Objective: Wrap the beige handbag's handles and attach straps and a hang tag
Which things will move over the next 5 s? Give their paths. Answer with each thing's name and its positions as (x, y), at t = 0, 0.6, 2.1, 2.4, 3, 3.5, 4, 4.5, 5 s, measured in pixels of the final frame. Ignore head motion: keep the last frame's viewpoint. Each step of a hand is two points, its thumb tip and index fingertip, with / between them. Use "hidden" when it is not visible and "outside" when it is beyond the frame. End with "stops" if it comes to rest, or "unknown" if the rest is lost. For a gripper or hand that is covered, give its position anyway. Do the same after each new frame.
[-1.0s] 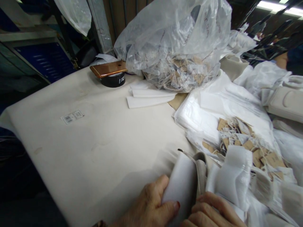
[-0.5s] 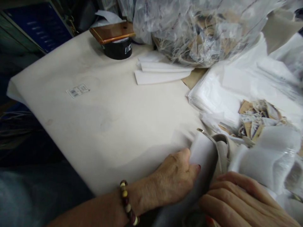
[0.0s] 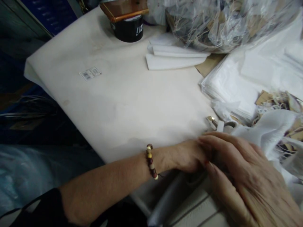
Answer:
beige handbag with wrapped handles: (213, 199) (200, 186) (247, 220) outside outside outside outside outside outside
left hand: (206, 162)/(206, 164) (160, 205)/(169, 220) (188, 171)/(180, 142) (197, 170)/(183, 138) outside/(232, 182) outside/(219, 196) (242, 225)/(227, 161) (232, 221)/(198, 132) (221, 192)/(207, 157)
right hand: (210, 162)/(200, 144) (201, 161)/(193, 145) (194, 147)/(192, 151) (221, 179)/(213, 162) outside outside outside unknown

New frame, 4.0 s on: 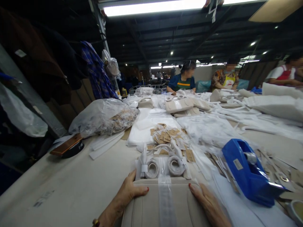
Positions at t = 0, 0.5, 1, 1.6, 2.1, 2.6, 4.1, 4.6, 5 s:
beige handbag with wrapped handles: (166, 199) (168, 195) (159, 198) (164, 186) (164, 171) (166, 172) (169, 178) (165, 180) (162, 175)
hang tag with string: hidden hidden hidden hidden (187, 151) (190, 149) (203, 124) (181, 142) (165, 141)
left hand: (147, 188)/(145, 170) (140, 190)/(136, 169) (139, 185)/(141, 177) (167, 152)/(168, 155) (164, 153)/(167, 157) (164, 153)/(168, 157) (164, 154)/(167, 158) (166, 149)/(169, 150) (164, 150)/(169, 151)
right hand: (193, 183)/(188, 182) (195, 178)/(186, 182) (192, 186)/(187, 187) (186, 188)/(184, 186) (188, 150)/(186, 148) (190, 143)/(191, 146) (201, 120)/(204, 122) (179, 135)/(182, 139) (164, 146)/(165, 145)

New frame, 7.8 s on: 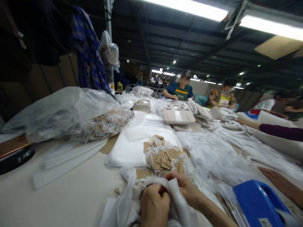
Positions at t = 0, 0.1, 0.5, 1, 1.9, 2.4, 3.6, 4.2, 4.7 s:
beige handbag with wrapped handles: (159, 214) (163, 198) (164, 203) (166, 211) outside stops
hang tag with string: hidden hidden hidden (173, 181) (165, 182) (175, 202) (182, 191) (177, 189) (178, 186)
right hand: (165, 192)/(165, 186) (166, 195)/(165, 191) (166, 190)/(168, 191) (177, 183)/(172, 185) (167, 181)/(166, 180) (174, 200)/(178, 206) (176, 183)/(175, 183) (175, 184)/(177, 187) (183, 194)/(181, 179)

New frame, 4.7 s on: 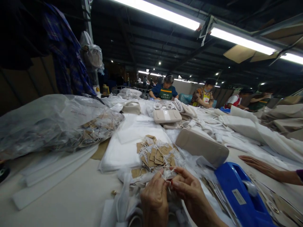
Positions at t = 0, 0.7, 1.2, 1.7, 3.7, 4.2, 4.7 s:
beige handbag with wrapped handles: (147, 216) (147, 216) (153, 214) outside hidden (185, 97) (173, 102)
hang tag with string: (169, 177) (164, 177) (175, 161) hidden hidden hidden hidden
left hand: (162, 181)/(168, 180) (158, 177)/(160, 184) (150, 184)/(157, 175) (148, 182)/(152, 168) unknown
right hand: (173, 181)/(171, 170) (167, 184)/(163, 177) (164, 164)/(168, 170) (176, 177)/(173, 176) unknown

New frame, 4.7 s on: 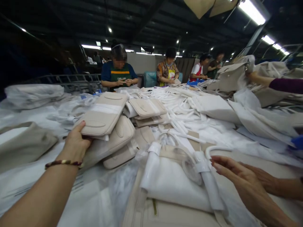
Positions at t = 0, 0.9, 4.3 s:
beige handbag with foam-covered flap: (175, 189) (173, 202) hidden
left hand: (87, 121)/(85, 120) (141, 200)/(144, 181) unknown
right hand: (212, 163)/(209, 159) (233, 216)/(210, 187) unknown

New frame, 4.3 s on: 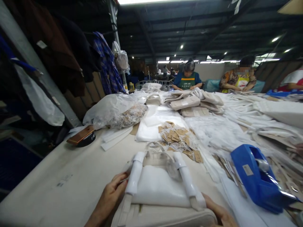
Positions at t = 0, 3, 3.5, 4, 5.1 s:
beige handbag with foam-covered flap: (163, 199) (160, 178) (156, 181) (157, 180) (159, 190)
left hand: (130, 182)/(131, 177) (139, 173)/(136, 174) (136, 167)/(133, 162) (134, 159)/(131, 158) (131, 183)/(131, 186)

